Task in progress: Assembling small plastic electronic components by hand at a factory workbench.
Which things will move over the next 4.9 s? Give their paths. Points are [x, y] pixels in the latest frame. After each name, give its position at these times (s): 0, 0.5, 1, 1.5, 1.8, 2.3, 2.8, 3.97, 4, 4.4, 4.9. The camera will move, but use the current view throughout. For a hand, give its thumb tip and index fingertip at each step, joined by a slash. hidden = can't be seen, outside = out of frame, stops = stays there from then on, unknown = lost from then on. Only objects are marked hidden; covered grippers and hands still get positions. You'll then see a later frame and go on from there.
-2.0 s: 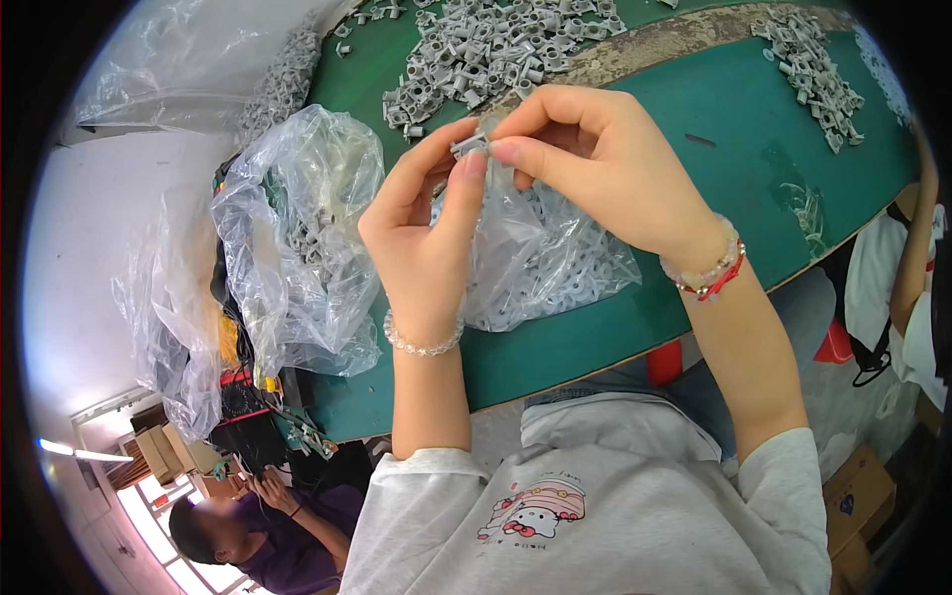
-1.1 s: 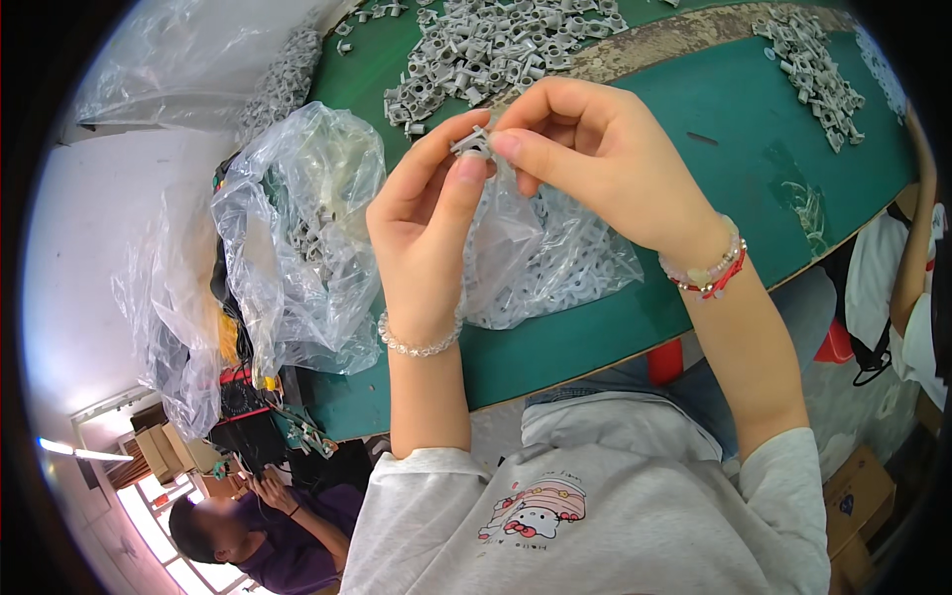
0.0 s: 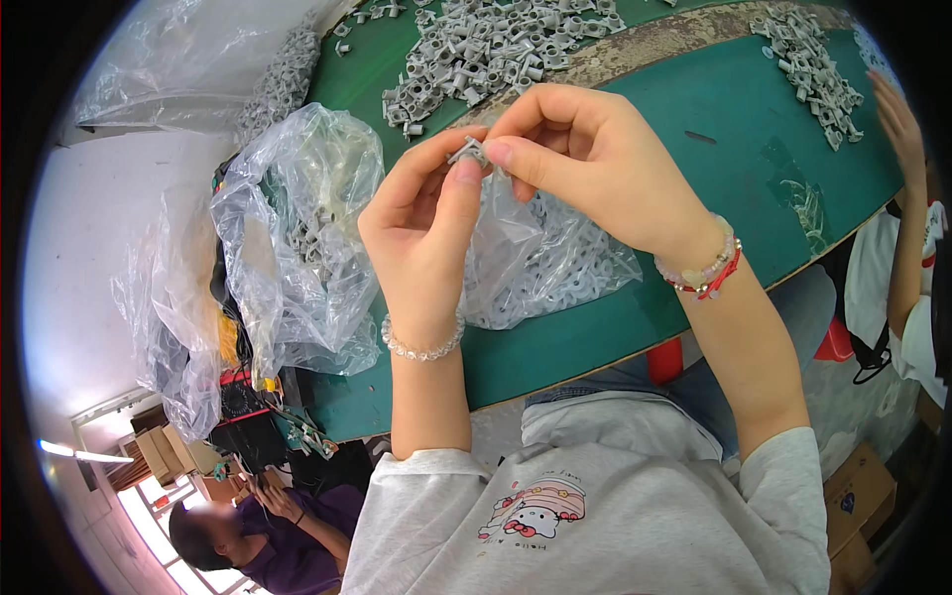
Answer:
left hand: [472, 167]/[465, 129] [474, 163]/[468, 129] [473, 168]/[466, 138] [455, 159]/[449, 119] [464, 159]/[460, 117] [467, 159]/[462, 130] [464, 164]/[459, 133] [464, 173]/[460, 137] [462, 173]/[458, 137] [470, 176]/[463, 142] [276, 202]/[267, 189]
right hand: [498, 153]/[494, 159] [496, 151]/[496, 158] [492, 167]/[496, 167] [493, 159]/[489, 147] [498, 152]/[494, 141] [491, 158]/[491, 148] [492, 165]/[497, 148] [491, 159]/[490, 155] [491, 160]/[489, 158] [488, 162]/[489, 159] [537, 146]/[530, 158]

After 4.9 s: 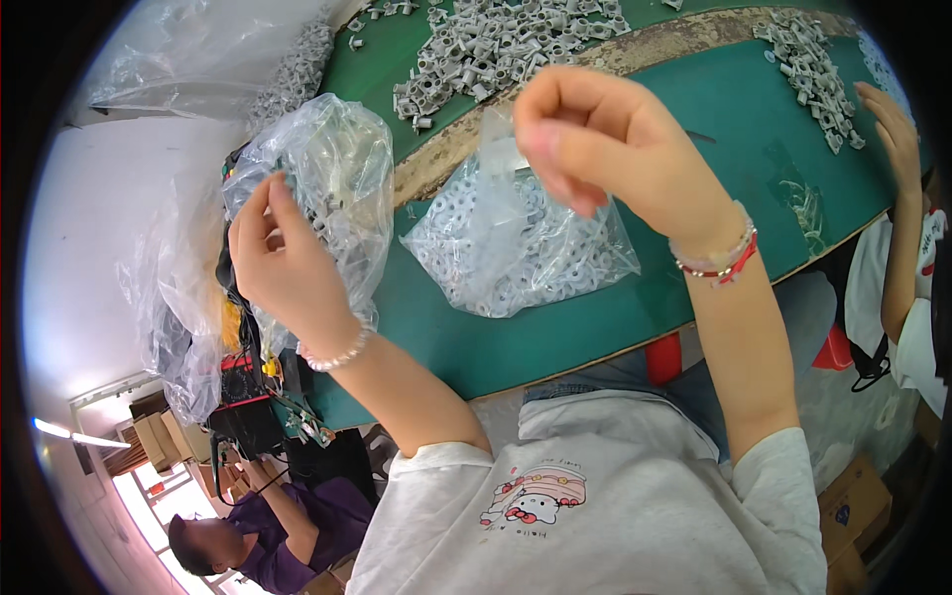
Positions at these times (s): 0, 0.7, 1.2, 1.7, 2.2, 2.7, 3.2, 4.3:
clear bag of small white rings: [518, 242] [518, 242] [518, 242] [518, 242] [518, 242] [492, 301] [470, 328] [478, 326]
pile of grey plastic parts: [491, 48] [491, 48] [491, 48] [537, 24] [534, 30] [530, 47] [500, 85] [548, 91]
left hand: [289, 184]/[280, 171] [328, 207]/[319, 200] [359, 125]/[332, 107] [515, 67]/[501, 27] [512, 94]/[496, 68] [529, 126]/[524, 86] [415, 70]/[410, 61] outside/[514, 8]
right hand: [541, 133]/[534, 145] [537, 224]/[528, 192] [526, 225]/[521, 206] [595, 37]/[572, 50] [584, 53]/[568, 56] [474, 230]/[484, 219] [460, 278]/[469, 267] [467, 270]/[475, 260]

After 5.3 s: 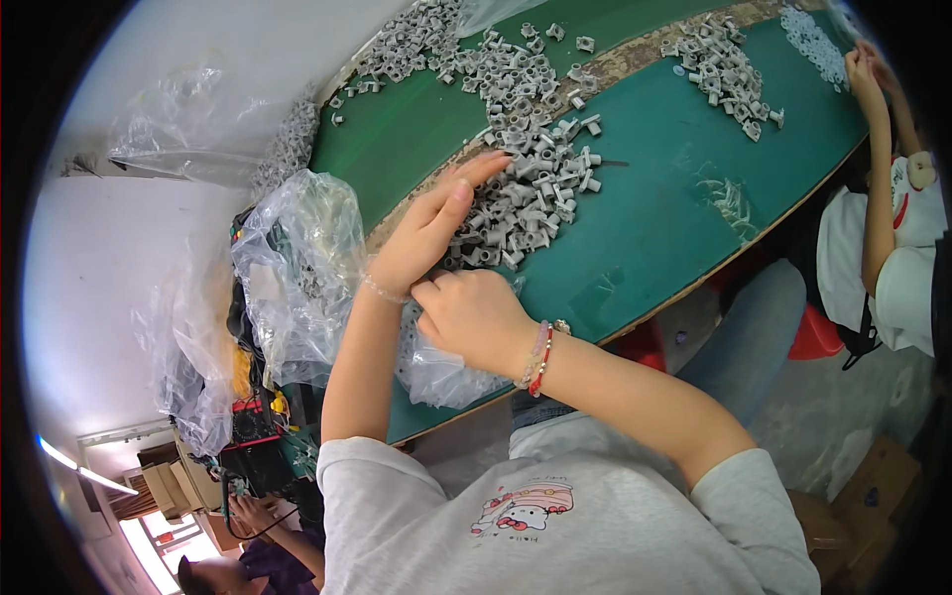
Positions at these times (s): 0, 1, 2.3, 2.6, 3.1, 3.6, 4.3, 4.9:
clear bag of small white rings: [443, 361] [400, 332] stops
pile of grey plastic parts: [524, 186] [511, 207] stops
small translucent white ring: hidden [601, 279] [603, 300] [593, 309] [589, 310] hidden hidden hidden
left hand: [471, 186]/[503, 167] [446, 317]/[435, 287] [579, 325]/[571, 282] [586, 336]/[568, 290] [582, 337]/[555, 288] [579, 337]/[556, 289] [579, 340]/[556, 292] [570, 335]/[553, 292]
right hand: [428, 315]/[434, 305] [612, 269]/[589, 263] [602, 305]/[601, 289] [592, 317]/[600, 303] [587, 315]/[594, 307] [585, 318]/[597, 309] [587, 321]/[598, 311] [581, 322]/[590, 305]

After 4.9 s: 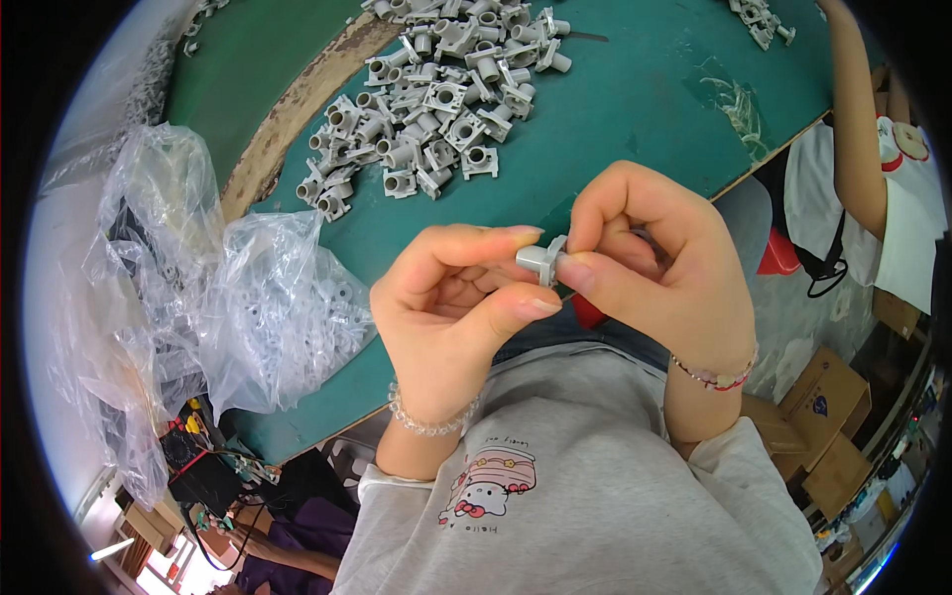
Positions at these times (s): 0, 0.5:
right hand: [563, 277]/[579, 250] [556, 268]/[563, 238]

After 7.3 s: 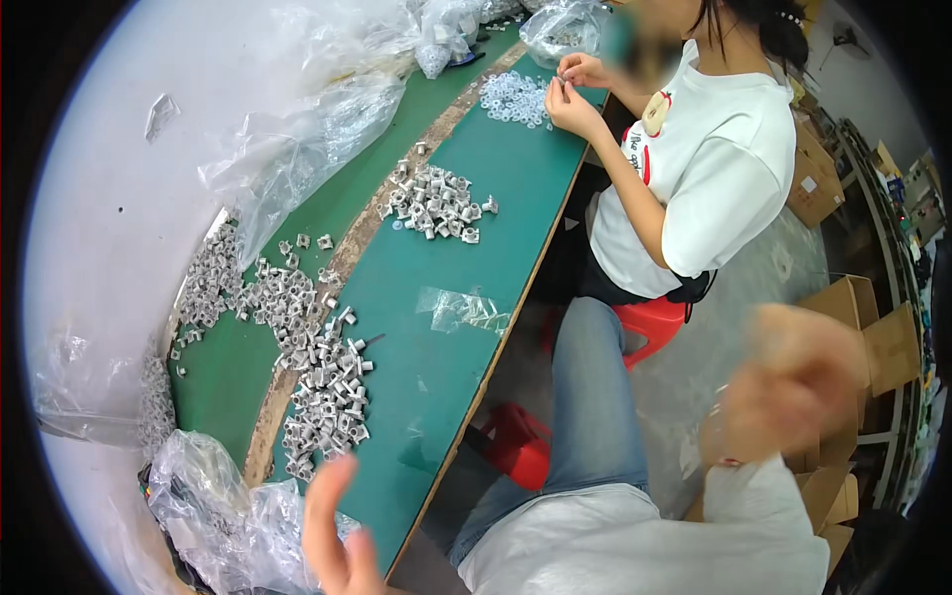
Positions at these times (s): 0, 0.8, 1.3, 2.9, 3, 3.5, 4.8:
small grey plastic flanged part: hidden hidden [438, 396] [520, 400] [520, 401] [528, 407] [530, 426]
small translucent white ring: hidden [557, 355] hidden [536, 394] [535, 395] [539, 403] [536, 424]
left hand: [367, 535]/[339, 484] [361, 429]/[348, 420] [439, 406]/[416, 389] [528, 406]/[529, 390] [528, 407]/[530, 392] [531, 410]/[540, 393] [519, 433]/[518, 419]

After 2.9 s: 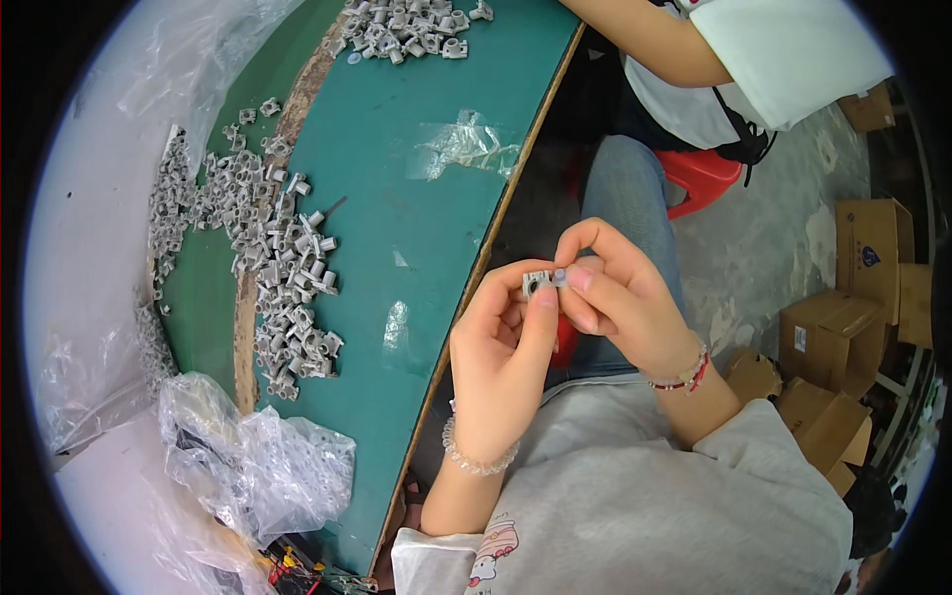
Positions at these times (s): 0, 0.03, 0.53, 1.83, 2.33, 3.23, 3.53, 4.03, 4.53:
small grey plastic flanged part: [537, 284] [536, 285] [549, 292] [551, 331] [555, 334] [554, 352] [548, 347] [556, 352] [542, 346]
small translucent white ring: [559, 277] [558, 277] [565, 286] [560, 329] hidden hidden hidden hidden hidden
left hand: [548, 294]/[550, 268] [549, 295]/[551, 270] [553, 298]/[566, 271] [534, 339]/[533, 318] [537, 342]/[535, 322] [529, 361]/[531, 338] [530, 359]/[525, 335] [537, 362]/[528, 342] [525, 355]/[517, 331]
right hand: [575, 275]/[558, 274] [575, 273]/[559, 271] [576, 291]/[573, 278] [565, 330]/[578, 324] [558, 336]/[551, 296] [562, 363]/[554, 328] [551, 349]/[546, 328] [555, 365]/[550, 327] [549, 347]/[543, 324]

